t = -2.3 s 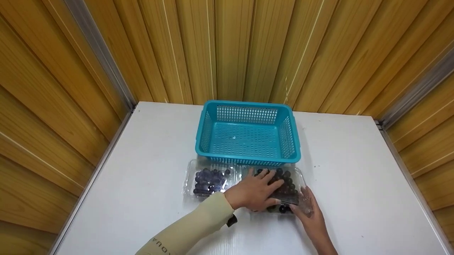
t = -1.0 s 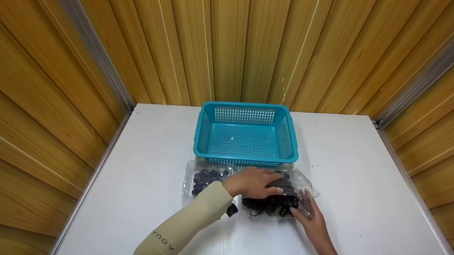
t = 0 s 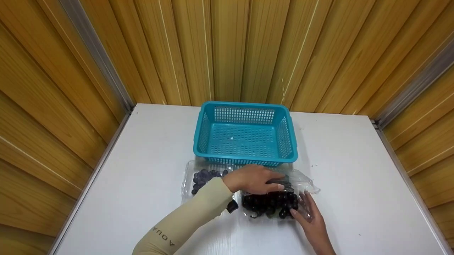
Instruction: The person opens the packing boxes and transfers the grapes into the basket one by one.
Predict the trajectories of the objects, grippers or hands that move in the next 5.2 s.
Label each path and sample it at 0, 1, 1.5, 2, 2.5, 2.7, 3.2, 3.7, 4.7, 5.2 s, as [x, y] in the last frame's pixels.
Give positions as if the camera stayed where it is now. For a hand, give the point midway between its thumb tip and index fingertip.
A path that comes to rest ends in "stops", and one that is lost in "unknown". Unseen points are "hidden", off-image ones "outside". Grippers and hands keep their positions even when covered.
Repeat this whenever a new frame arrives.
left hand: [290, 185] [289, 175] [287, 179] [289, 176] [290, 169] [289, 166] [288, 160] [287, 153] [285, 149] [291, 149]
right hand: [303, 201] [303, 202] [303, 202] [304, 201] [308, 201] [307, 203] [308, 207] [309, 208] [310, 212] [310, 208]

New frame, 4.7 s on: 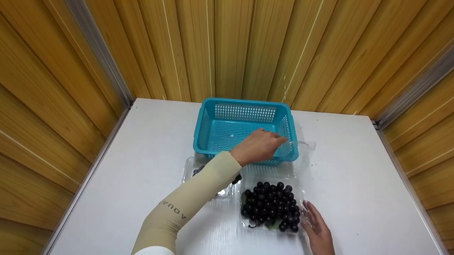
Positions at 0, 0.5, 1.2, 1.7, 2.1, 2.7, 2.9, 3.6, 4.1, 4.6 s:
left hand: [286, 148] [292, 148] [296, 160] [296, 172] [296, 182] [291, 197] [289, 202] [286, 208] [285, 209] [285, 211]
right hand: [309, 211] [309, 207] [308, 204] [308, 202] stops

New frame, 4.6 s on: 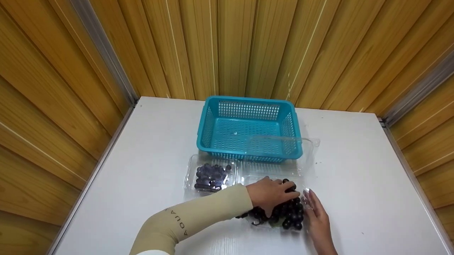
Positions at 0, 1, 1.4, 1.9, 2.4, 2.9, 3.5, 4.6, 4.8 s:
clear plastic clamshell box: [277, 185] [277, 185] [277, 185] [277, 185] [277, 185] [277, 185] [278, 189] [279, 203] [279, 204]
bunch of black grapes: [275, 203] [275, 203] [276, 204] [276, 204] [276, 203] [276, 203] [278, 201] [282, 193] [281, 191]
left hand: [288, 210] [286, 209] [289, 211] [289, 212] [290, 209] [291, 209] [292, 205] [293, 196] [292, 195]

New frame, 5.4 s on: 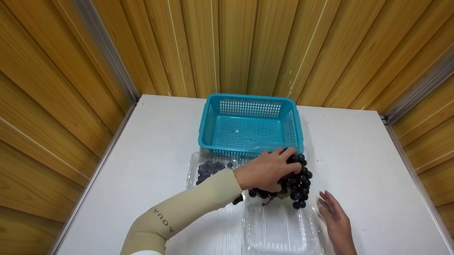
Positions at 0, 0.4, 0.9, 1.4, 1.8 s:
bunch of black grapes: [282, 178] [280, 169] [274, 160] [265, 150] [259, 145]
left hand: [294, 181] [291, 172] [284, 164] [273, 154] [264, 147]
right hand: [327, 200] [335, 193] [328, 180] [316, 174] [308, 172]

